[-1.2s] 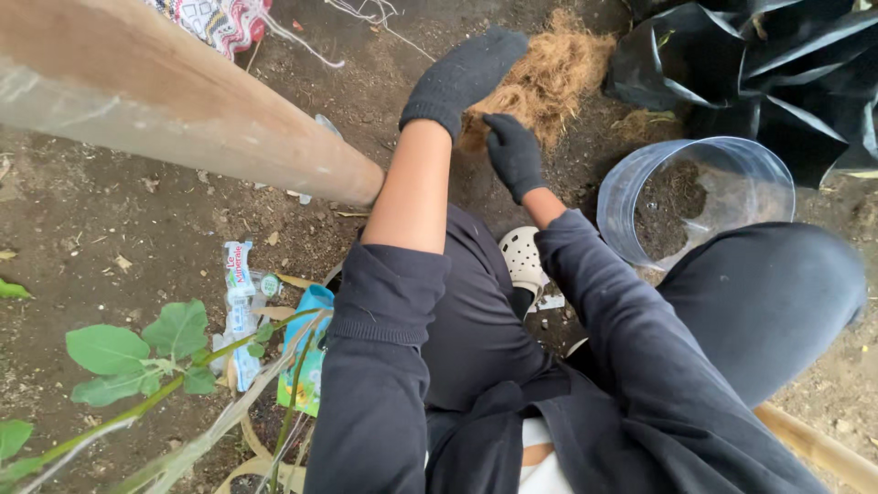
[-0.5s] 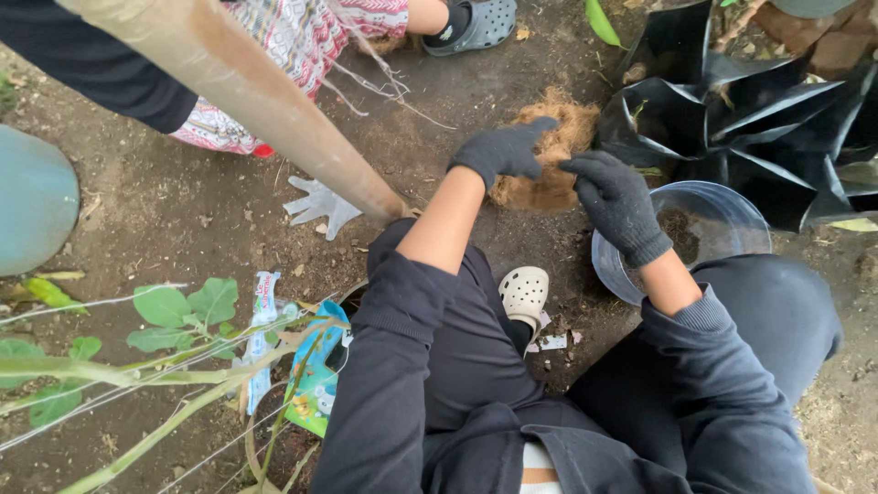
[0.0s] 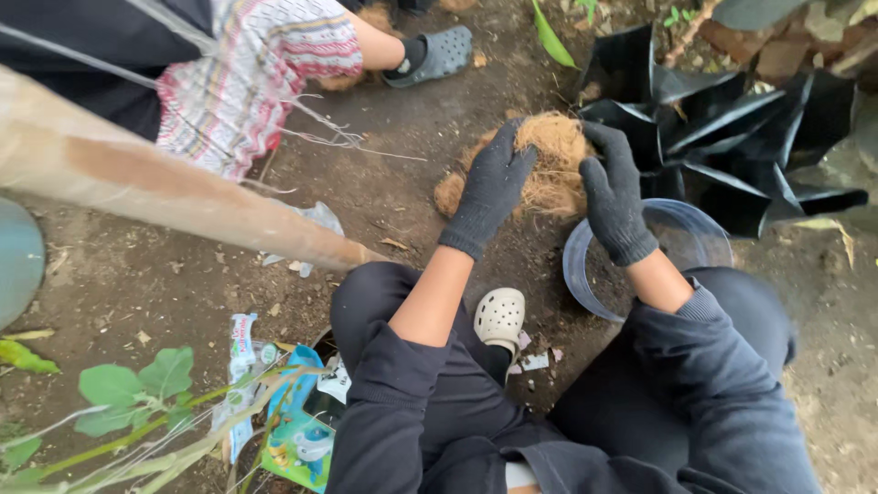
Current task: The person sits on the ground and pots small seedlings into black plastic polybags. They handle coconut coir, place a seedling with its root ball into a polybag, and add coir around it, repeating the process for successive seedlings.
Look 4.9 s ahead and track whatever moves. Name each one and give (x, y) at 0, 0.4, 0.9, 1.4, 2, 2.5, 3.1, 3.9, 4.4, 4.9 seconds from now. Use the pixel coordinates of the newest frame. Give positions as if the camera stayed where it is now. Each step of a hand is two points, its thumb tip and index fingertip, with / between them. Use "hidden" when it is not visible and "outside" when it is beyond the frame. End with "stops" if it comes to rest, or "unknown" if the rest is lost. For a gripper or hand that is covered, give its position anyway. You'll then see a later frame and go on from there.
clump of brown coconut coir: (551, 162) (565, 165) (593, 161) (574, 138) hidden hidden hidden (535, 184) (525, 186) (516, 187)
left hand: (535, 151)/(526, 123) (551, 152)/(557, 137) (564, 157)/(567, 153) (565, 163)/(554, 146) (489, 159)/(478, 131) (464, 151)/(451, 138) (530, 180)/(514, 128) (515, 166)/(516, 135) (479, 162)/(458, 147) (495, 153)/(479, 140)
right hand: (586, 161)/(588, 129) (597, 155)/(585, 146) (640, 137)/(625, 131) (593, 167)/(596, 136) (552, 230)/(554, 214) (533, 221)/(533, 208) (479, 165)/(479, 153) (603, 168)/(579, 152) (523, 215)/(518, 206) (517, 211)/(516, 209)

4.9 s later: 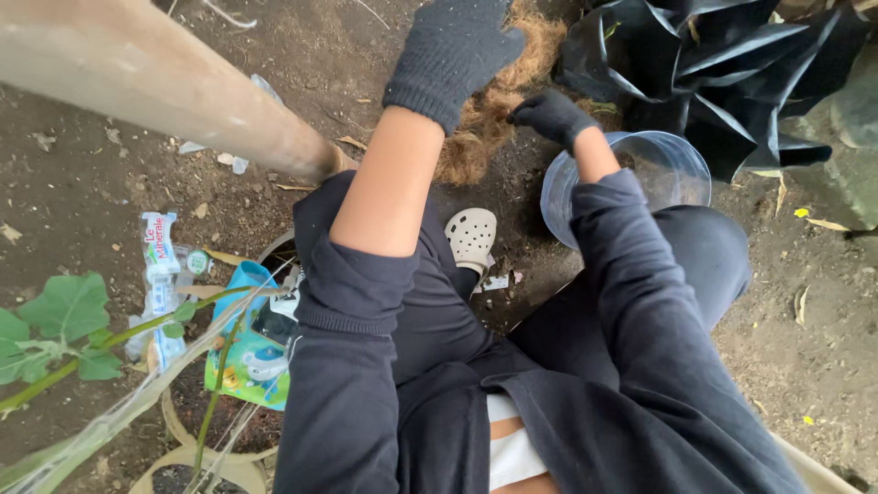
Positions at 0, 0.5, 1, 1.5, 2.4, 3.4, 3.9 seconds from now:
clump of brown coconut coir: (529, 89) (517, 89) (554, 71) outside (725, 152) (748, 213) (718, 246)
left hand: (512, 37)/(492, 15) (499, 58)/(515, 21) (552, 51)/(552, 12) outside (732, 184)/(748, 154) (784, 186)/(778, 185) (700, 228)/(708, 189)
right hand: (508, 118)/(505, 115) (597, 130)/(576, 118) (576, 81)/(589, 50) (580, 64)/(583, 55) (716, 167)/(713, 145) (772, 209)/(767, 194) (791, 229)/(782, 229)

